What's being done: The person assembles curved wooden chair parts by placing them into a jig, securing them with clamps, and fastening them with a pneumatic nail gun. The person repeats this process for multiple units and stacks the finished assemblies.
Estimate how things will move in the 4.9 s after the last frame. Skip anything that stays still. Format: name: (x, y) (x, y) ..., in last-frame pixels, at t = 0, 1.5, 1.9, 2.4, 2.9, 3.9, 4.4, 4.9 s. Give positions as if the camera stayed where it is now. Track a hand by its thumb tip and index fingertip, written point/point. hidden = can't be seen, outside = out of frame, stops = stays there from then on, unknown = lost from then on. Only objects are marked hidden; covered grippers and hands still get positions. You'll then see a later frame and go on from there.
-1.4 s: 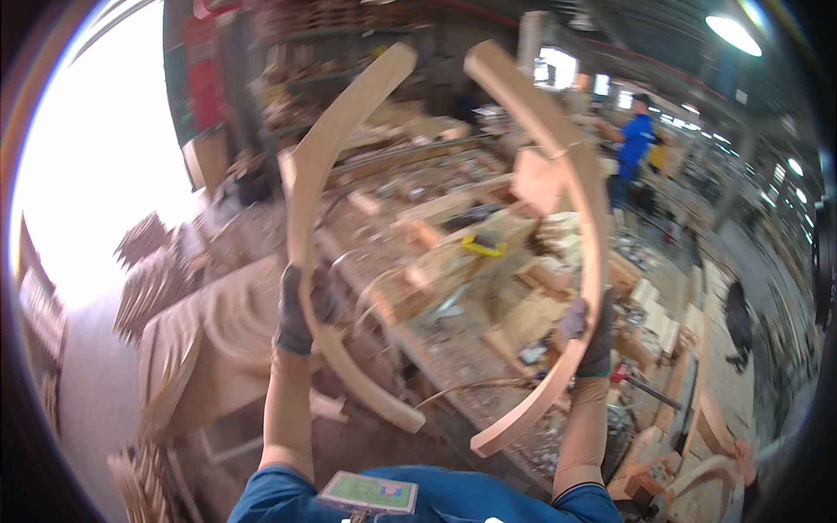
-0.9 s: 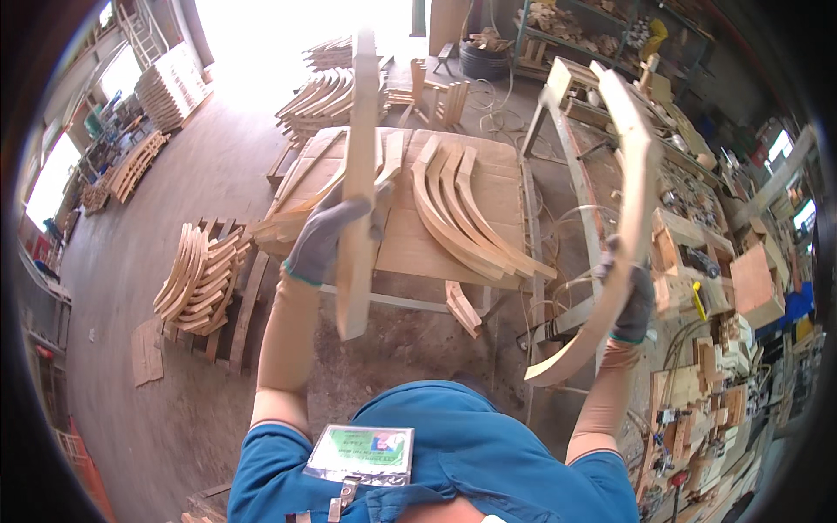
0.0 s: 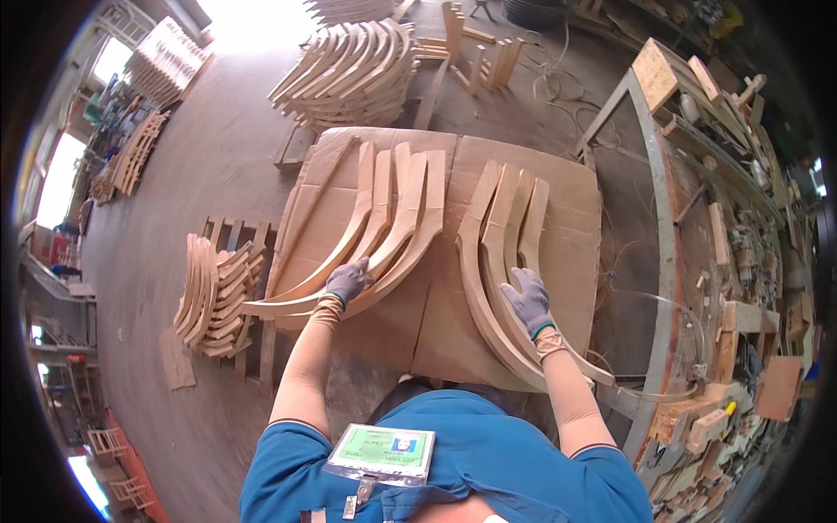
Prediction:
long curved wooden piece: hidden outside outside outside outside (691, 483) (675, 478) (678, 475)
left hand: (375, 280)/(366, 264) (579, 505)/(603, 496) (647, 520)/(664, 517) outside outside (688, 485)/(691, 482) (672, 474)/(675, 473) (674, 469)/(680, 467)
right hand: (503, 287)/(514, 268) outside outside outside outside unknown

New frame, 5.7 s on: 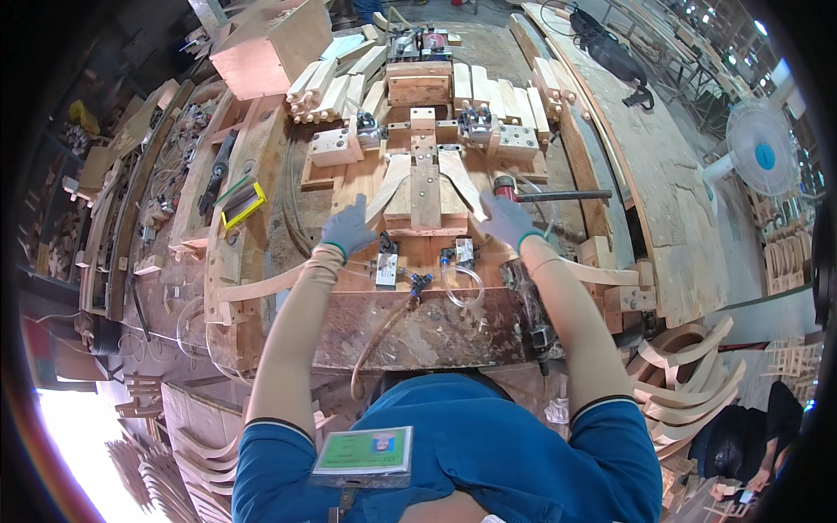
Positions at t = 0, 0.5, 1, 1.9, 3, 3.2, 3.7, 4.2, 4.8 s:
long curved wooden piece: (335, 248) (348, 248) (355, 246) stops
short wooden block with dowels: hidden (327, 76) (316, 77) (368, 87) (401, 117) (399, 117) (397, 131) stops
short wooden block with dowels: hidden (494, 93) (493, 91) (454, 77) (443, 118) (440, 119) (440, 129) stops
left hand: (372, 229)/(360, 207) (374, 248)/(362, 225) (301, 101)/(298, 101) (360, 91)/(358, 90) (411, 151)/(402, 148) (404, 162)/(405, 160) (394, 240)/(387, 234) (398, 247)/(390, 248) (396, 238)/(390, 240)
right hand: (482, 226)/(487, 195) (484, 233)/(487, 209) (481, 113)/(485, 84) (471, 85)/(473, 96) (434, 150)/(451, 143) (442, 162)/(454, 158) (457, 256)/(468, 259) stops

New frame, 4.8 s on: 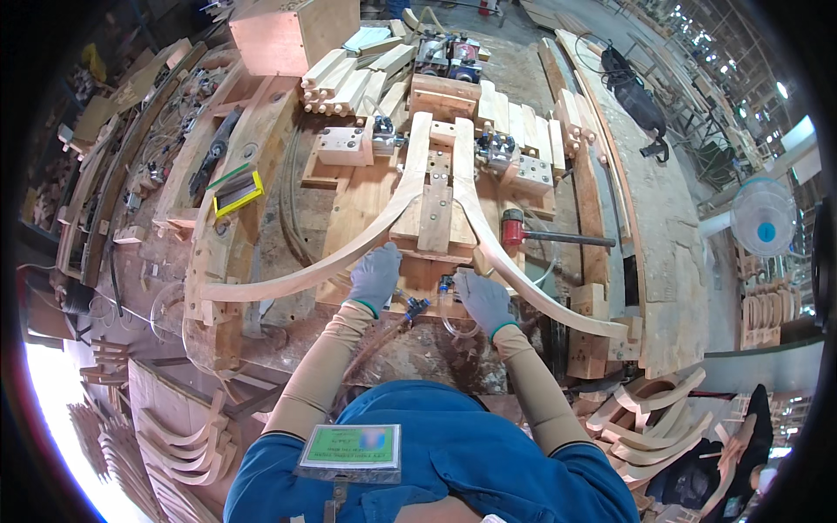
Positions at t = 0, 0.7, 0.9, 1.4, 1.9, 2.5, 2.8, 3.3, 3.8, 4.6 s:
red-headed mallet: (539, 235) (539, 235) (539, 235) (539, 235) (530, 210) (508, 155) (663, 37) (637, 46) (557, 65) (582, 18)
left hand: (396, 253)/(389, 255) (395, 264)/(386, 264) (396, 265)/(388, 266) (392, 274)/(385, 269) (476, 308)/(468, 303) (481, 310)/(472, 308) (480, 312)/(471, 306) (479, 316)/(471, 306) (484, 317)/(472, 309) (483, 310)/(472, 306)
right hand: (459, 281)/(466, 283) (455, 285)/(464, 282) (457, 282)/(467, 285) (465, 272)/(486, 276) (540, 221)/(546, 221) (519, 178)/(514, 168) (676, 18)/(653, 22) (632, 46)/(613, 58) (556, 117)/(547, 118) (568, 14)/(541, 28)

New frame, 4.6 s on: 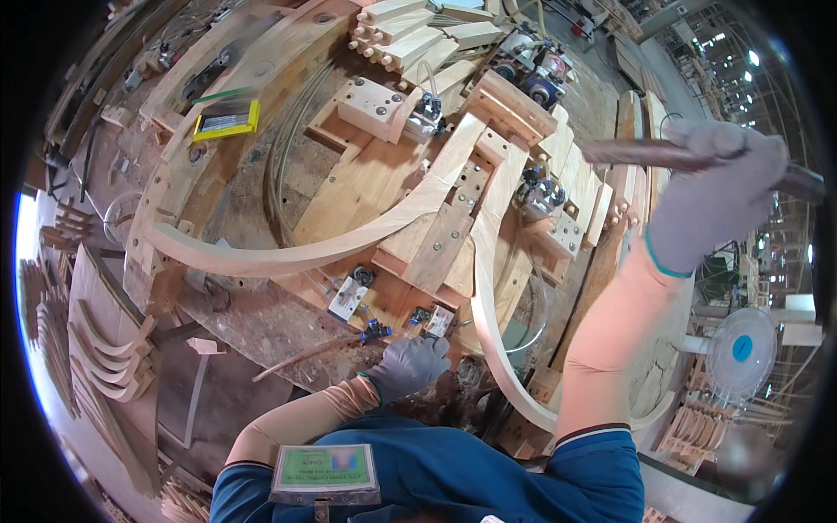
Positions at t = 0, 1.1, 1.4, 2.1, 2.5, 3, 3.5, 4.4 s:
red-headed mallet: (758, 170) (560, 308) stops
pneumatic nail gun: (473, 386) (468, 396) (469, 402) (540, 258) (534, 253) (493, 216) (483, 213) (482, 390)
left hand: (447, 361)/(437, 351) (447, 341)/(441, 325) (374, 293)/(372, 262) (291, 281)/(271, 259) (290, 283)/(270, 259) (293, 282)/(271, 259) (292, 283)/(273, 260) (368, 274)/(365, 257)
right hand: (745, 147)/(709, 138) (460, 412)/(475, 408) (454, 421)/(482, 399) (579, 244)/(545, 251) (564, 238)/(529, 246) (527, 198)/(487, 208) (510, 195)/(472, 208) (454, 392)/(493, 387)

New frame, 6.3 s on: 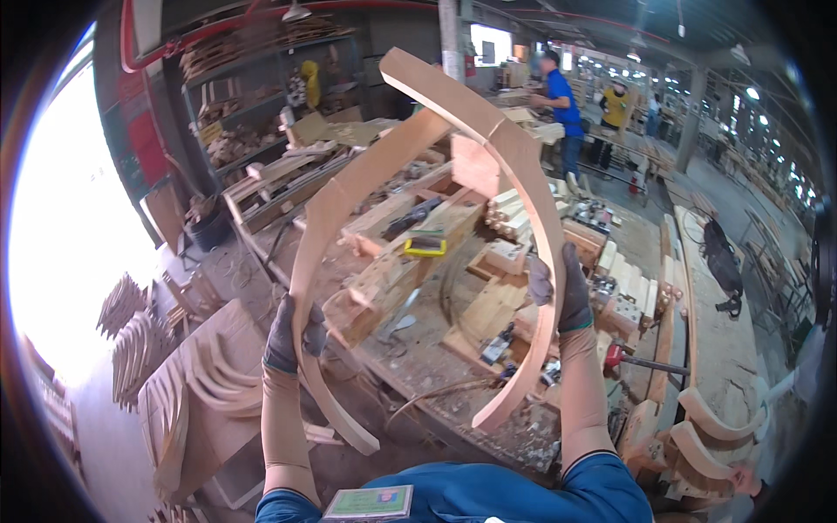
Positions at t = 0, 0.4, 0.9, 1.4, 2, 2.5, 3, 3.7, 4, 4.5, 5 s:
long curved wooden piece: (307, 261) (143, 393) (123, 420) (155, 413) (158, 415) (157, 410) hidden hidden hidden hidden hidden
long curved wooden piece: (548, 235) (357, 258) (243, 296) (253, 367) (246, 370) (240, 372) (240, 372) hidden hidden hidden hidden
short wooden block with dowels: (392, 146) (145, 273) (99, 351) (138, 379) (150, 374) hidden hidden hidden hidden hidden hidden
short wooden block with dowels: (442, 92) (211, 157) (141, 273) (206, 335) (210, 335) hidden hidden hidden hidden hidden hidden
left hand: (285, 293)/(316, 315) (143, 408)/(169, 414) (132, 437)/(144, 431) (172, 443)/(167, 442) (172, 423)/(169, 425) (197, 399)/(184, 388) (318, 406)/(308, 377) (481, 328)/(489, 303) (529, 345)/(535, 321) (520, 360)/(523, 335) (484, 346)/(484, 324)
right hand: (576, 240)/(539, 263) (323, 292)/(290, 299) (201, 308)/(197, 328) (229, 371)/(231, 358) (234, 388)/(238, 378) (283, 453)/(293, 447) (390, 510)/(407, 506) (581, 463)/(593, 462) (661, 462)/(669, 463) (685, 446)/(683, 447) (691, 431)/(690, 432)

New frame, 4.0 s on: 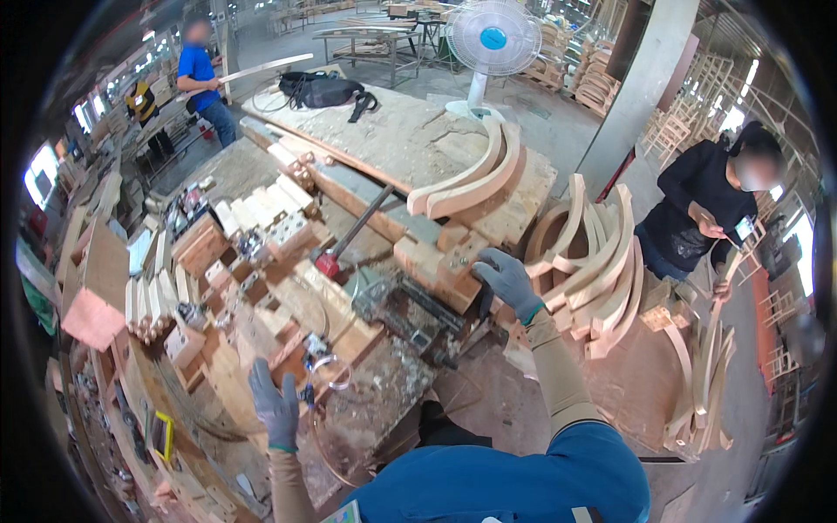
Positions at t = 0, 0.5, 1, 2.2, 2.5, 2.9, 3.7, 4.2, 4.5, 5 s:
long curved wooden piece: (489, 183) (489, 183) (489, 183) (485, 193) (491, 182) (445, 138) (353, 303) (350, 304) (353, 296) (353, 296)
long curved wooden piece: hidden hidden hidden hidden hidden hidden (404, 147) (404, 147) (404, 147) (434, 149)
left hand: (287, 378)/(261, 362) (302, 390)/(274, 379) (281, 423)/(256, 416) (280, 436)/(257, 429) (266, 431)/(242, 421) (252, 435)/(227, 426) (251, 458)/(226, 451) (241, 438)/(217, 429) (248, 441)/(225, 433) (238, 408)/(214, 396)
right hand: (479, 259)/(483, 247) (472, 225)/(471, 225) (461, 216)/(460, 216) (480, 177)/(487, 185) (493, 167)/(490, 171) (425, 137)/(444, 126) (347, 326)/(348, 308) (327, 319)/(326, 313) (313, 291)/(315, 266) (438, 131)/(450, 137)

